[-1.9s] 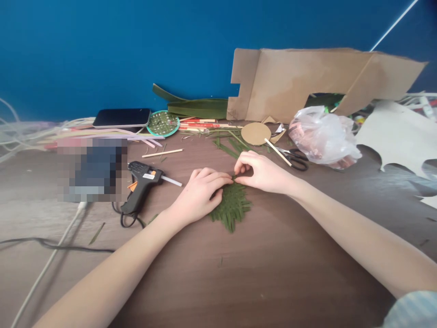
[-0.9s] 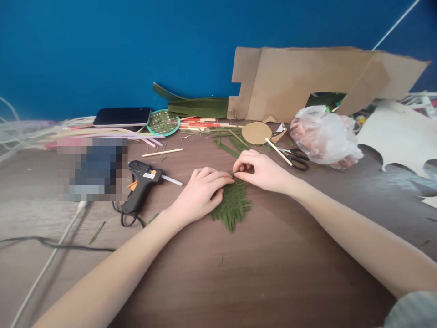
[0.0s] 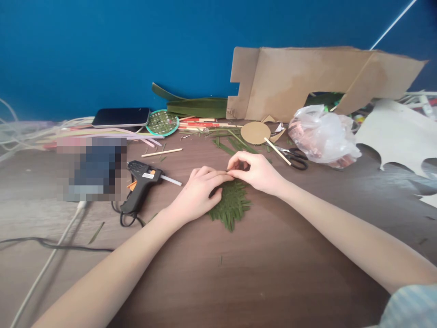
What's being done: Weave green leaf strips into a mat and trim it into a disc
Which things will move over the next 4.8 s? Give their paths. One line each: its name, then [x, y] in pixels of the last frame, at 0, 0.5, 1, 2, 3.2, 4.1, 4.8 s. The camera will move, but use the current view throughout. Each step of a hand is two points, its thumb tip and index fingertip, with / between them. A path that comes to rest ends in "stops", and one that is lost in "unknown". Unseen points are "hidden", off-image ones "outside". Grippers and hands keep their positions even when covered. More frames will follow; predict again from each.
right hand: [229, 173]/[230, 173] [230, 172]/[230, 175] [233, 173]/[228, 171] [232, 175]/[230, 179] [229, 174]/[232, 176] [237, 178]/[236, 176] [235, 179]/[236, 177]

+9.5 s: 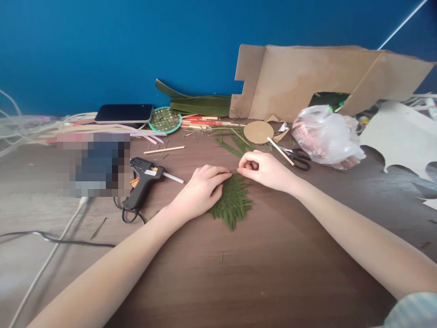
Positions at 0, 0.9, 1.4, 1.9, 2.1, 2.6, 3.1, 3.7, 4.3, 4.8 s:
left hand: [219, 184]/[233, 177] [225, 187]/[233, 181] [213, 184]/[224, 177] [217, 188]/[214, 179] stops
right hand: [240, 171]/[244, 174] [237, 176]/[242, 171] [230, 192]/[242, 185] [233, 187]/[234, 183] [230, 189]/[231, 183] [230, 188]/[227, 183] [229, 188]/[223, 179] [229, 189]/[223, 181] [229, 189]/[224, 181] [229, 190]/[229, 179]

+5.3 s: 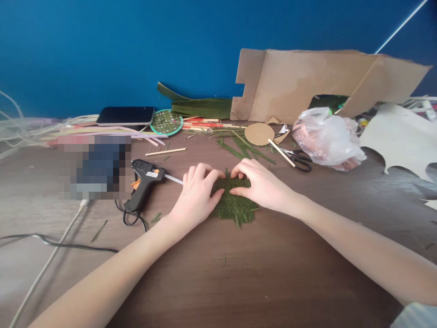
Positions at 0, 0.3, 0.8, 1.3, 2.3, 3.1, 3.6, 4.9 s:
left hand: [219, 189]/[222, 178] [219, 189]/[225, 178] [219, 189]/[223, 176] [219, 189]/[215, 180] [219, 190]/[215, 182] [218, 187]/[218, 176] [217, 193]/[210, 173] [221, 196]/[216, 181]

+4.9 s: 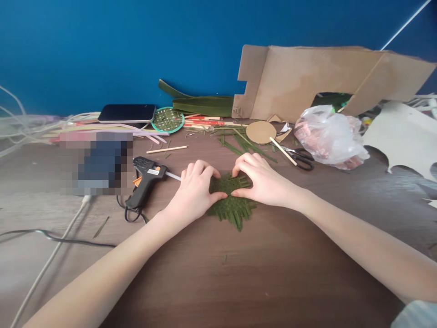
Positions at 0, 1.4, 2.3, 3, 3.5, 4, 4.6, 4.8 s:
woven green leaf mat: [230, 196] [229, 194] [229, 190] [230, 191] [230, 189] stops
left hand: [222, 194]/[217, 179] [221, 192]/[207, 177] [218, 188]/[211, 174] [218, 187]/[215, 174] [218, 186]/[214, 176] [216, 185]/[219, 171] stops
right hand: [232, 193]/[237, 180] [232, 192]/[234, 177] [234, 186]/[231, 173] [234, 185]/[226, 174] [233, 185]/[231, 169] [233, 180]/[232, 171] [233, 181]/[230, 171] [234, 180]/[233, 166]

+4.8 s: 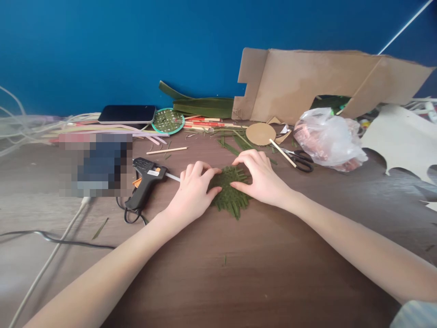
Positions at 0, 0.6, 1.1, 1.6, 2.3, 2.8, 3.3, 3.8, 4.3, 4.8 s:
black hot glue gun: [146, 179] [146, 179] [146, 179] [146, 179] [146, 179] [144, 179] [146, 177] [145, 177] [163, 156] [176, 141]
cardboard disc with stick handle: [261, 134] [261, 134] [261, 134] [261, 134] [261, 134] [261, 134] [260, 133] [250, 128] [211, 180] [202, 175]
left hand: [217, 186]/[220, 173] [216, 186]/[219, 173] [215, 181]/[220, 173] [203, 182]/[204, 180] [202, 182]/[206, 180] [156, 179]/[131, 193] [158, 188]/[132, 175] [146, 187]/[130, 194] [152, 158]/[156, 166] [176, 153]/[177, 158]
right hand: [233, 182]/[233, 168] [232, 182]/[237, 171] [234, 176]/[237, 168] [233, 183]/[232, 177] [232, 181]/[231, 174] [260, 155]/[256, 158] [282, 157]/[278, 152] [277, 148]/[280, 151] [245, 195]/[252, 199] [221, 195]/[216, 179]

